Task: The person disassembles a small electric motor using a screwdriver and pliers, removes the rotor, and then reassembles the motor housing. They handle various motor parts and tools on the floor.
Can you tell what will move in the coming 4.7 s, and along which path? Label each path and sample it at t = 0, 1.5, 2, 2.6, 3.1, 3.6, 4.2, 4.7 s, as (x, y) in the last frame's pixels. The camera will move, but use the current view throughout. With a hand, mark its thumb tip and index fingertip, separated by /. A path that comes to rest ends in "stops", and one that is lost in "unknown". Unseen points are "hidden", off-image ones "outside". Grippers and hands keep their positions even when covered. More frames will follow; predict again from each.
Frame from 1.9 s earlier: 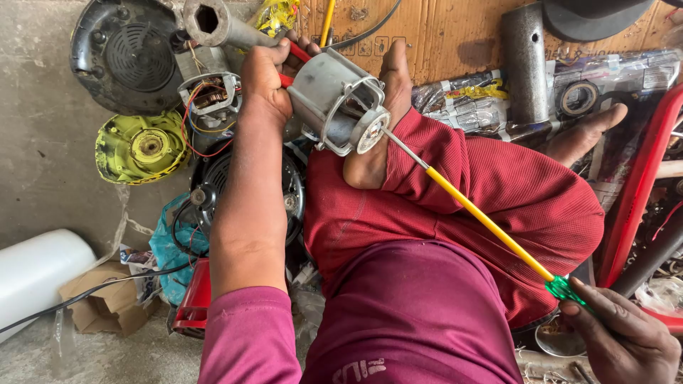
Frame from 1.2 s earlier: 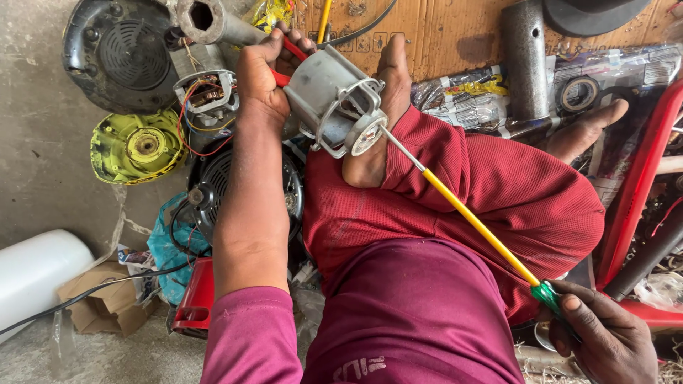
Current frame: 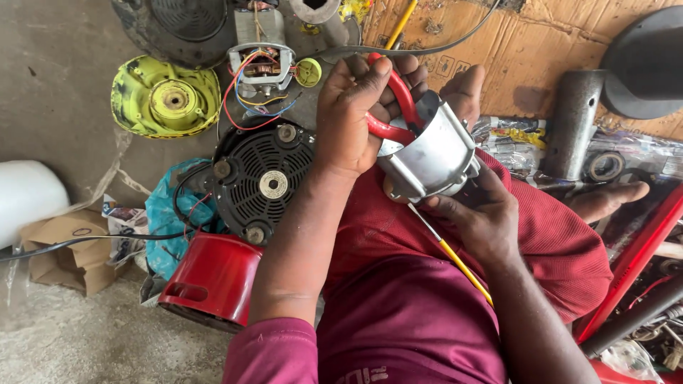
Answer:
silver metal motor housing: (429, 151) (397, 138) (385, 122) stops
red-handled pliers: (396, 111) (356, 97) (352, 78) (354, 69) (355, 71) (355, 71) (358, 72) (365, 70)
long yellow screwdriver with green handle: (473, 279) (473, 279) (466, 288) (505, 307) (512, 272) (512, 272) (514, 273) (493, 279)
left hand: (379, 63)/(373, 70) (333, 57)/(352, 54) (346, 43)/(359, 44) (351, 35)/(365, 36) (354, 36)/(367, 41) (354, 36)/(368, 41) (357, 36)/(371, 40) (365, 33)/(380, 43)
right hand: (432, 200)/(452, 152) (477, 238)/(487, 208) (504, 354)/(512, 337) outside/(554, 361) (559, 356)/(573, 329) (562, 357)/(574, 331) (559, 354)/(573, 332) (539, 365)/(547, 341)

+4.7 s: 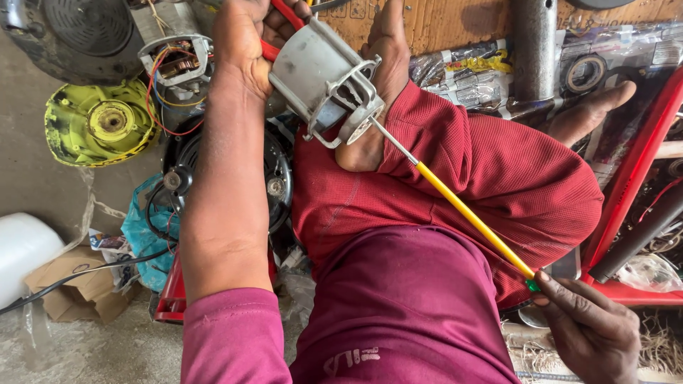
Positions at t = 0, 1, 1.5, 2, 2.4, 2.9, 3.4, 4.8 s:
silver metal motor housing: (324, 81) hidden hidden hidden (333, 94) (350, 112) (354, 105) (360, 112)
red-handled pliers: (281, 33) hidden hidden hidden (286, 47) (303, 67) (281, 75) (299, 86)
long yellow screwdriver with green handle: (478, 224) (474, 223) (474, 221) (479, 212) (460, 233) (429, 239) stops
right hand: (542, 302)/(546, 276) (524, 295)/(535, 278) (529, 298)/(538, 276) (540, 292)/(539, 272) (514, 284)/(509, 258) (357, 164)/(387, 101) (378, 157)/(411, 98) (392, 152)/(410, 100)

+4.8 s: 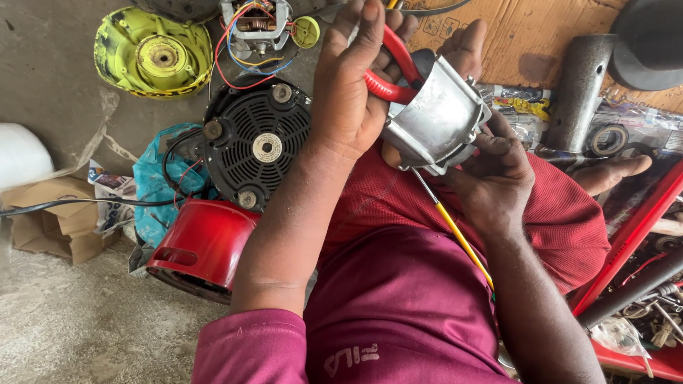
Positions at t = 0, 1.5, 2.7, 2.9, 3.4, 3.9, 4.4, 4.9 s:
silver metal motor housing: (438, 115) (431, 118) (430, 116) (427, 117) (416, 114) (401, 104) (364, 82) (391, 89)
red-handled pliers: (397, 73) (396, 74) (386, 77) (384, 78) (375, 77) (353, 63) (319, 42) (350, 37)
left hand: (367, 17)/outside (384, 24)/(378, 22) (353, 34)/(371, 19) (351, 35)/(370, 16) (328, 22)/(353, 27) (328, 15)/(345, 23) outside/(320, 8) outside
right hand: (443, 163)/(478, 120) (441, 159)/(471, 138) (439, 162)/(468, 141) (437, 163)/(468, 142) (426, 163)/(453, 145) (441, 181)/(472, 141) (498, 323)/(509, 307) (430, 164)/(460, 101)

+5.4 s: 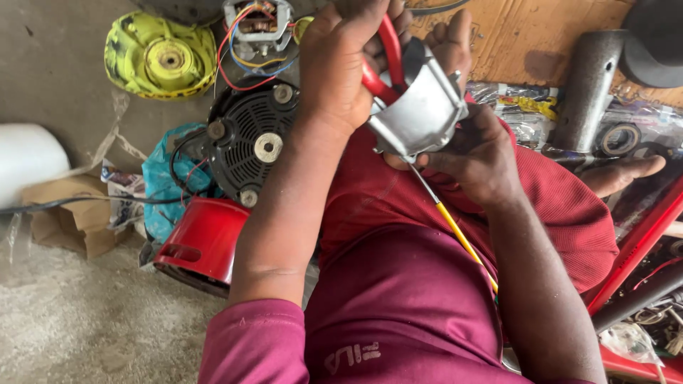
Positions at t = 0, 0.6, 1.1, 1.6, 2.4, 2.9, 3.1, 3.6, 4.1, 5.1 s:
silver metal motor housing: (419, 107) (418, 98) (417, 100) (417, 100) (412, 102) (404, 102) stops
red-handled pliers: (385, 69) (384, 57) (379, 54) (381, 59) (372, 62) (362, 54) (366, 55) (365, 58) (370, 52) (364, 59)
left hand: outside (354, 3)/(355, 1) (347, 1)/outside (360, 12)/outside (330, 19)/outside (306, 10)/outside (311, 9)/outside outside/(348, 7) outside (327, 13)/outside

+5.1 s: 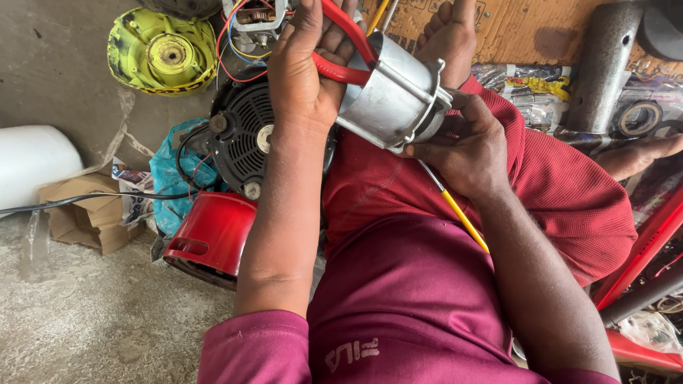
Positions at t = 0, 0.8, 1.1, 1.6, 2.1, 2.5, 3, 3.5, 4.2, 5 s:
silver metal motor housing: (394, 94) (400, 98) (384, 90) (372, 82) stops
red-handled pliers: (351, 53) (358, 62) (344, 50) (337, 35) (347, 27) (347, 28) (348, 31) stops
long yellow screwdriver with green handle: (479, 240) (479, 240) (479, 240) (478, 255) (528, 257) (507, 238) stops
left hand: (307, 9)/outside (345, 16)/(347, 9) (341, 10)/(343, 14) (345, 7)/(347, 7) outside/(358, 0) (361, 2)/(355, 2) (361, 7)/(356, 8) (362, 10)/(355, 10) (360, 6)/(361, 9) (357, 8)/(360, 7)
right hand: (410, 149)/(436, 101) (410, 152)/(435, 106) (478, 211)/(497, 174) (515, 321)/(532, 301) (578, 354)/(590, 331) (573, 321)/(573, 299) (569, 319)/(572, 298) (572, 317)/(575, 297) stops

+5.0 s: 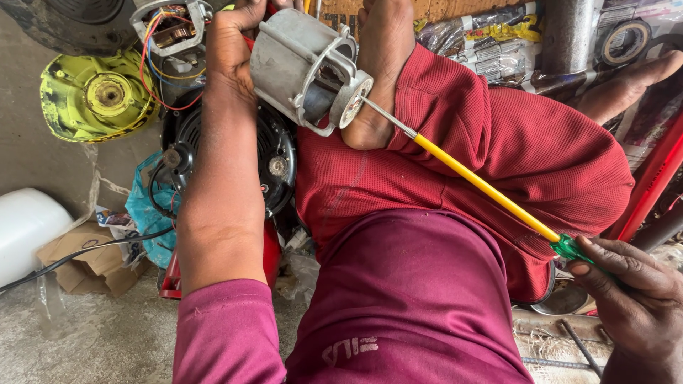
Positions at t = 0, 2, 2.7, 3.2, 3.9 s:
long yellow screwdriver with green handle: (496, 195) (494, 217) (489, 210) (495, 210) (485, 212)
right hand: (576, 268)/(581, 243) (581, 280)/(558, 285) (568, 284)/(562, 281) (570, 294)/(572, 271) (562, 291)/(564, 266)

